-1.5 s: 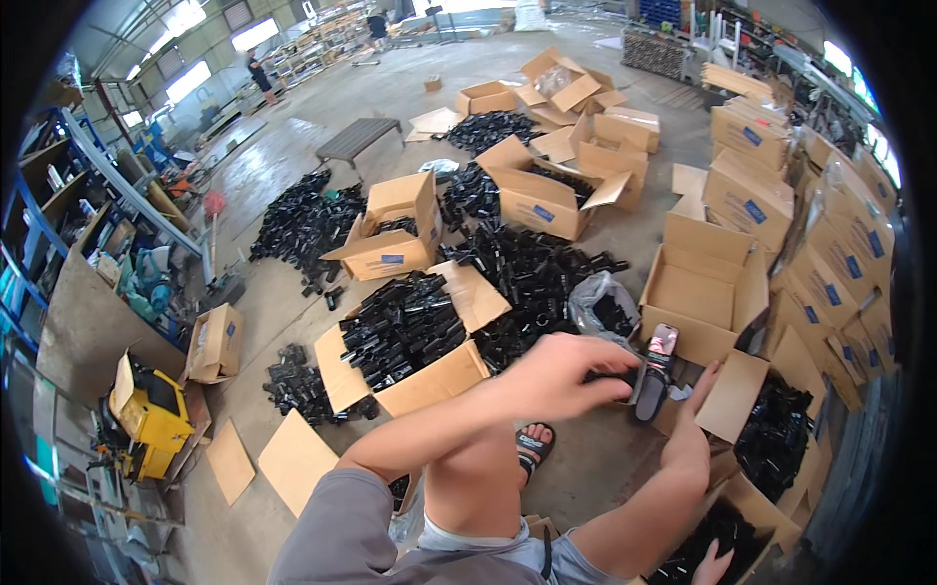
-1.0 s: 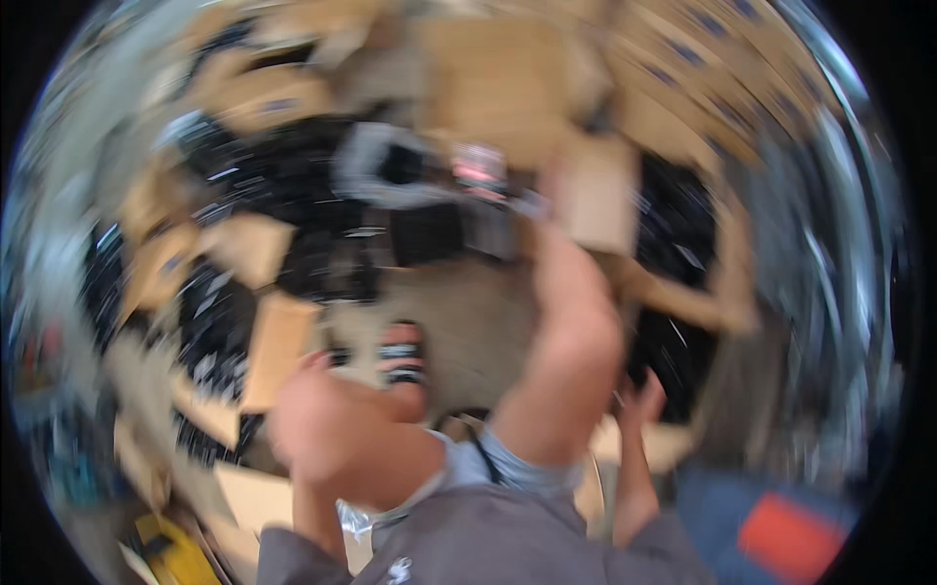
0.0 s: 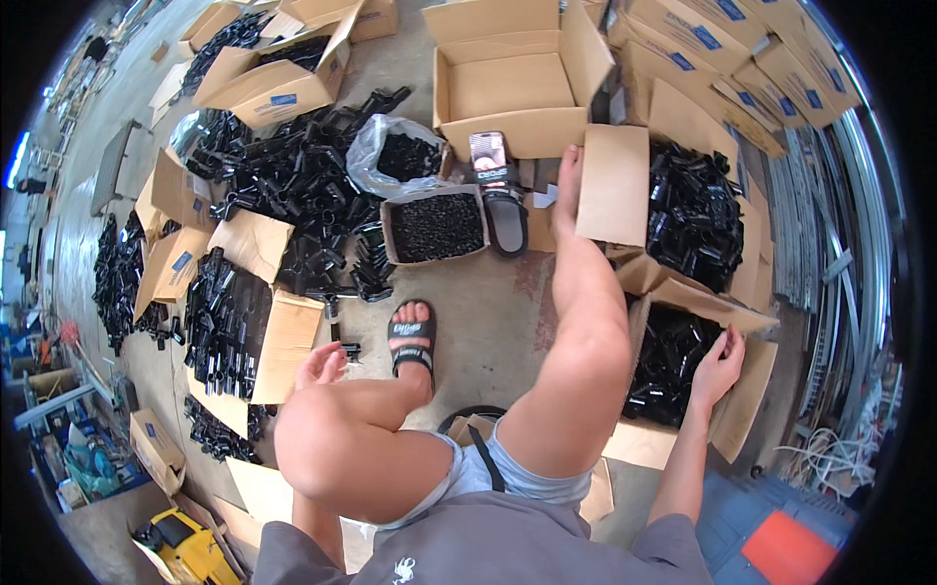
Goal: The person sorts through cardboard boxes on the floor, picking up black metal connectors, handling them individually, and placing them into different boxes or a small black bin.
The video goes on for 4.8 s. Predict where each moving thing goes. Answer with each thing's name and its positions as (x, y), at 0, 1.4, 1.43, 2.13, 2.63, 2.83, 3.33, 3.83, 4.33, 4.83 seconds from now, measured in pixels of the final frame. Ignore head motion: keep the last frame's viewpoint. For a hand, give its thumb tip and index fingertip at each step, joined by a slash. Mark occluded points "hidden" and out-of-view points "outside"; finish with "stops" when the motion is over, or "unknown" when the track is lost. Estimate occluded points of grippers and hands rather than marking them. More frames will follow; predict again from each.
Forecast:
small stack of black connector halves: hidden hidden hidden hidden hidden hidden (307, 69) (310, 83) (294, 79) (340, 148)
left hand: (428, 385)/(355, 354) (328, 364)/(326, 355) (328, 362)/(324, 353) (278, 230)/(269, 213) (334, 104)/(330, 92) (289, 38)/(283, 35) (303, 80)/(287, 83) (316, 76)/(309, 83) (303, 91)/(283, 95) (322, 97)/(317, 83)
right hand: (725, 334)/(731, 325) (663, 233)/(668, 220) (675, 241)/(678, 227) (554, 89)/(541, 71) (450, 84)/(451, 81) (458, 95)/(463, 83) (384, 111)/(384, 104) (525, 127)/(526, 127) (532, 125)/(535, 127) (518, 124)/(518, 125)

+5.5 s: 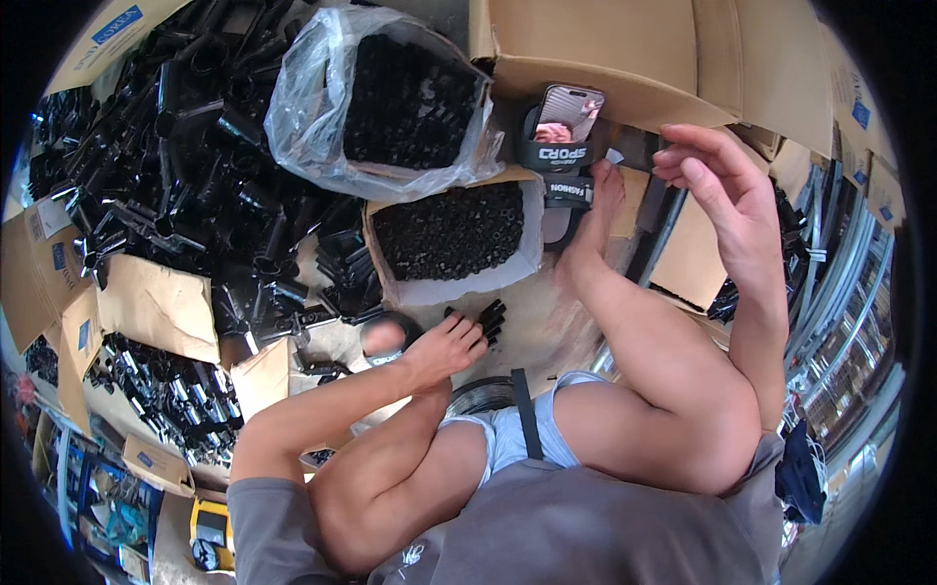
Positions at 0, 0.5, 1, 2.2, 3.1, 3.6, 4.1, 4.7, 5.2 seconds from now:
long stack of black connector halves: hidden hidden hidden hidden hidden hidden hidden (278, 91) (490, 375)
right hand: (681, 164)/(662, 135) (764, 216)/(741, 222) (735, 201)/(705, 201) (715, 213)/(691, 214) (709, 213)/(687, 216) (706, 215)/(684, 217) (706, 217)/(683, 217) (707, 233)/(690, 223) (702, 248)/(680, 241)

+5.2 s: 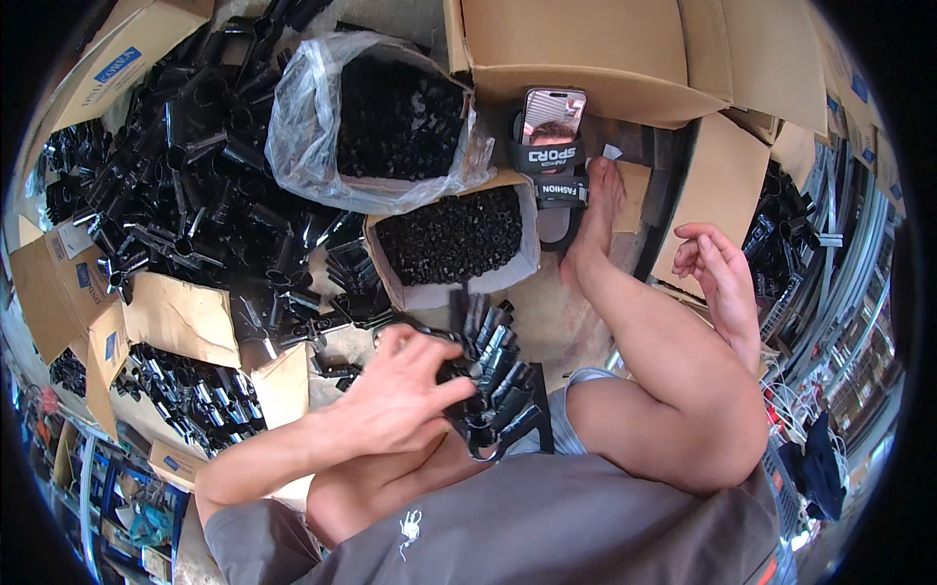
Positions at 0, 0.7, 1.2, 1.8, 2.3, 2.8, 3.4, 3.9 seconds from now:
open cardboard box with blue logo: (120, 58) (120, 58) (120, 58) hidden outside outside outside (144, 44)
long stack of black connector halves: (490, 373) (495, 343) stops
left hand: (441, 422)/(466, 389) (451, 353)/(479, 326) unknown
right hand: (709, 244)/(686, 237) (697, 228)/(677, 228) (698, 227)/(678, 227) (624, 186)/(609, 180) (622, 182)/(611, 178) (621, 190)/(613, 190) (609, 175)/(604, 178) (614, 182)/(612, 178)

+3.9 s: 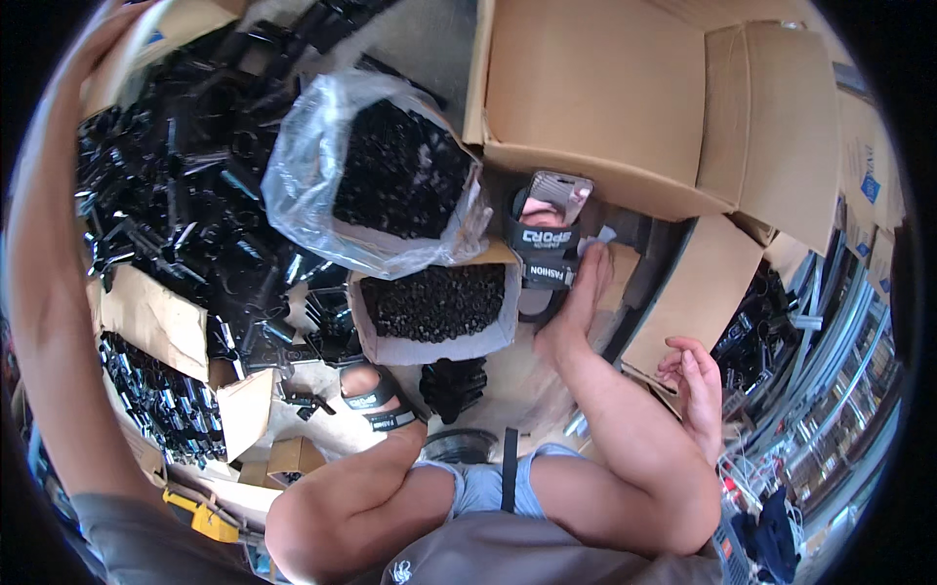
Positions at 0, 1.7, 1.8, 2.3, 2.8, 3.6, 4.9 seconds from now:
open cardboard box with blue logo: (173, 29) (148, 38) (148, 38) (148, 38) (148, 38) hidden hidden
stack of black connector halves: hidden hidden (282, 362) (436, 359) (432, 358) (438, 374) (438, 374)
black metal connector half: hidden hidden hidden hidden hidden (437, 407) (335, 349)
black metal connector half: hidden hidden hidden hidden hidden (467, 405) (402, 362)
right hand: (603, 267)/(601, 260) (607, 265)/(595, 260) (627, 295)/(618, 286) (728, 544)/(738, 517) outside (479, 402)/(472, 388) (433, 365)/(428, 354)

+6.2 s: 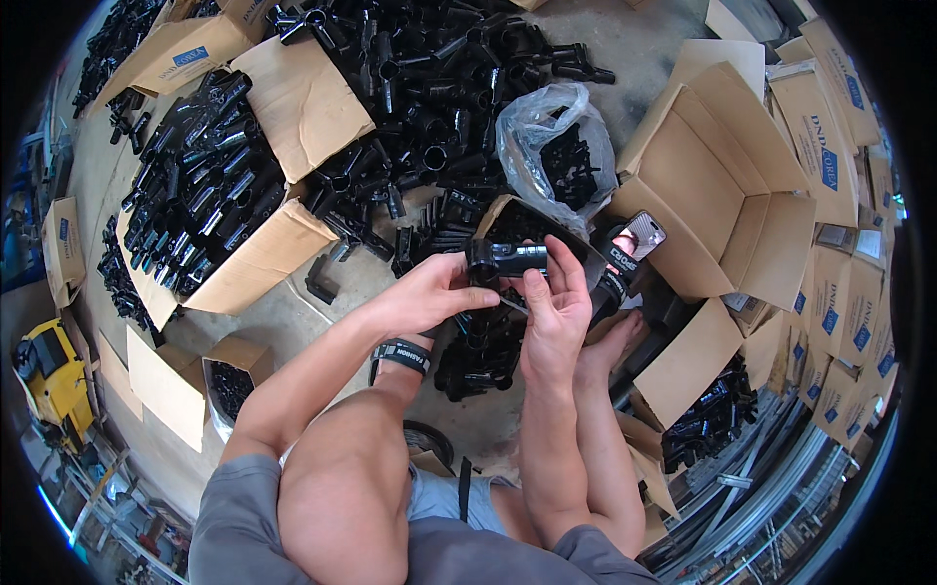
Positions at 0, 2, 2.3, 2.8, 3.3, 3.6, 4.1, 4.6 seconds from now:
black metal connector half: (501, 263) (467, 259) (473, 263) (475, 263) (482, 272) (481, 275) (458, 260) (451, 252)
black metal connector half: (507, 257) (470, 253) (476, 258) (477, 258) (485, 265) (484, 269) (461, 255) (455, 247)
small black bolt: hidden (499, 245) (513, 248) (478, 282) hidden hidden hidden hidden
left hand: (499, 299)/(509, 279) (458, 290)/(453, 270) (467, 288)/(459, 271) (464, 292)/(463, 260) (484, 273)/(485, 247) (475, 263)/(484, 249) (449, 251)/(454, 229) (438, 247)/(441, 228)
right hand: (530, 270)/(548, 239) (509, 248)/(513, 241) (519, 256)/(522, 250) (500, 278)/(504, 255) (510, 266)/(523, 238) (510, 263)/(526, 245) (515, 279)/(521, 274) (508, 265)/(516, 259)

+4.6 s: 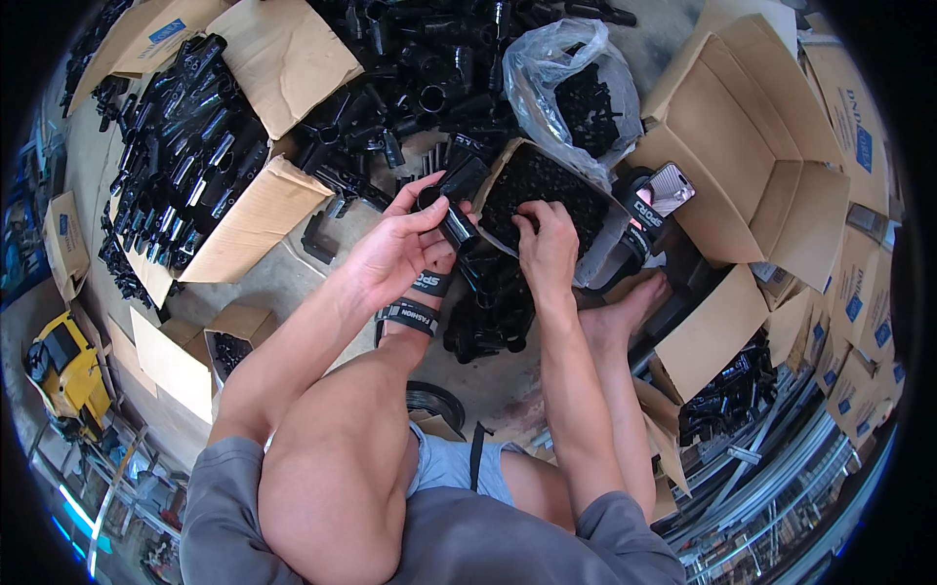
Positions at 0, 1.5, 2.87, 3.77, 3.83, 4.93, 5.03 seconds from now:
black metal connector half: (454, 203) (473, 178) (490, 189) (476, 180) (473, 180) (489, 238) (484, 238)
black metal connector half: (458, 197) (478, 171) (494, 184) (481, 176) (478, 176) (494, 234) (489, 233)
small black nut: (517, 214) (483, 190) (494, 202) hidden hidden hidden hidden
left hand: (438, 198)/(443, 177) (471, 203)/(459, 157) (485, 221)/(478, 168) (460, 212)/(463, 149) (459, 214)/(459, 146) (473, 261)/(479, 222) (465, 259)/(480, 217)
right hand: (520, 217)/(529, 211) (492, 186)/(488, 180) (505, 206)/(497, 197) (568, 95)/(568, 90) (567, 94)/(565, 88) (548, 212)/(552, 206) (556, 216)/(564, 199)

